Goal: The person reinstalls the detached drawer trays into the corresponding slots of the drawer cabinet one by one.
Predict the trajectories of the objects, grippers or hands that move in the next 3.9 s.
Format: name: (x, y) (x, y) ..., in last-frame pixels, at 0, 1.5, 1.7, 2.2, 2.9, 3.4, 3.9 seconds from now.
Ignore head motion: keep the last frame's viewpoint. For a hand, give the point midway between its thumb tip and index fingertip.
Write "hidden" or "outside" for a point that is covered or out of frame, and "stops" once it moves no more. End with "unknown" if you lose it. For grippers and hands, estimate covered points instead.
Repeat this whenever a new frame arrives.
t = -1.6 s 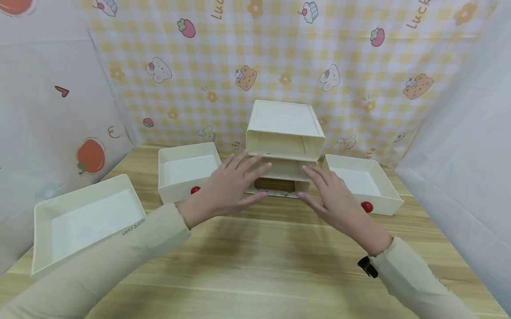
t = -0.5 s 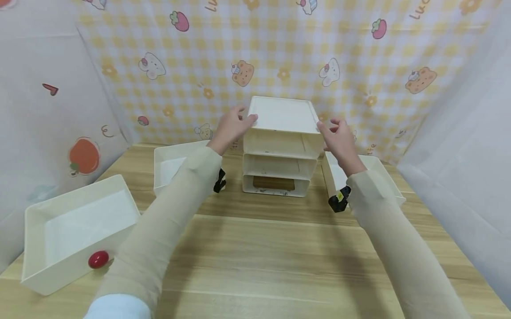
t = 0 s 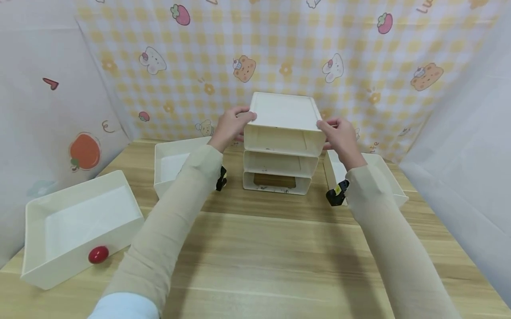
cream three-slot drawer cabinet: (283, 141) (281, 148) (281, 150) (280, 155) stops
left hand: (251, 110) (248, 117) (248, 119) (247, 123) (248, 123) (246, 121) (234, 125)
right hand: (319, 123) (321, 131) (322, 134) (322, 139) stops

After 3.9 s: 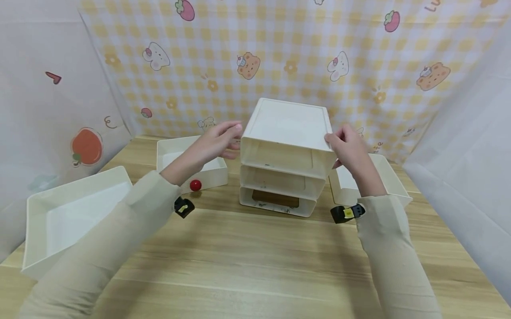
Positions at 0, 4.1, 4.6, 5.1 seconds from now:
cream drawer tray with red knob: (81, 220) hidden hidden (143, 208)

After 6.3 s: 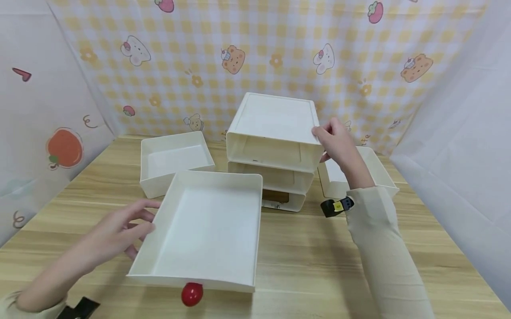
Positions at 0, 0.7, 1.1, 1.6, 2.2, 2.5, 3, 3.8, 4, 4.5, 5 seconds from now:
cream drawer tray with red knob: (205, 230) (247, 241) (256, 245) (257, 242) (259, 239) (259, 236) (259, 229) (261, 220) (261, 219) stops
left hand: (156, 216) (203, 222) (212, 224) (215, 223) (215, 222) (216, 218) (219, 209) (223, 197) stops

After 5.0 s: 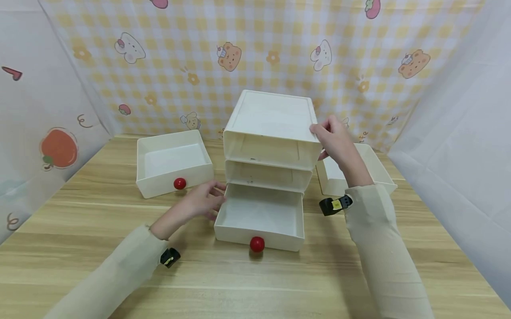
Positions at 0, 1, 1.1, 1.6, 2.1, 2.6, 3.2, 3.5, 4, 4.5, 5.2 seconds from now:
cream drawer tray with red knob: (261, 214) (263, 214) (263, 214) (263, 214) (264, 214) (264, 213) (266, 209) (267, 206) (267, 203) stops
left hand: (223, 194) (250, 231) (248, 232) (249, 232) (254, 231) (254, 229) (256, 220) (257, 214) (257, 204) (258, 199) (259, 199)

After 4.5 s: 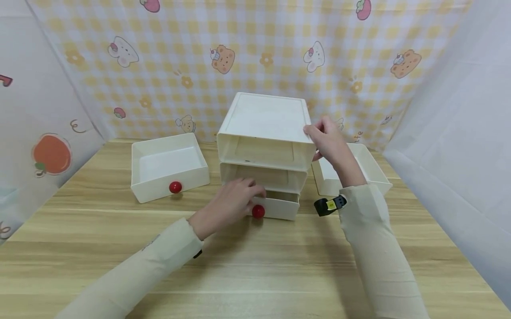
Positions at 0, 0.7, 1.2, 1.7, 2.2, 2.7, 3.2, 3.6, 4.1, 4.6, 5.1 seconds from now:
left hand: (253, 200) (254, 201) (257, 211) (258, 208) (259, 203) (259, 202) (259, 201) (260, 200) (259, 201) (240, 198) (183, 174)

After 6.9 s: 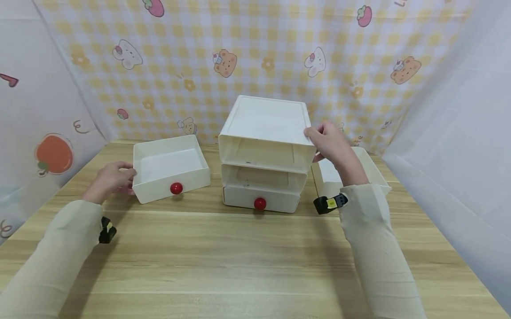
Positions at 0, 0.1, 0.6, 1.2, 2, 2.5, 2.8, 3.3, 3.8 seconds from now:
cream drawer tray with red knob: (170, 167) (170, 168) (168, 169) (166, 172) (158, 191) (155, 207) (158, 214) (197, 221) (231, 235)
left hand: (129, 170) (129, 170) (127, 170) (120, 171) (100, 188) (91, 202) (95, 208) (138, 207) (179, 210)

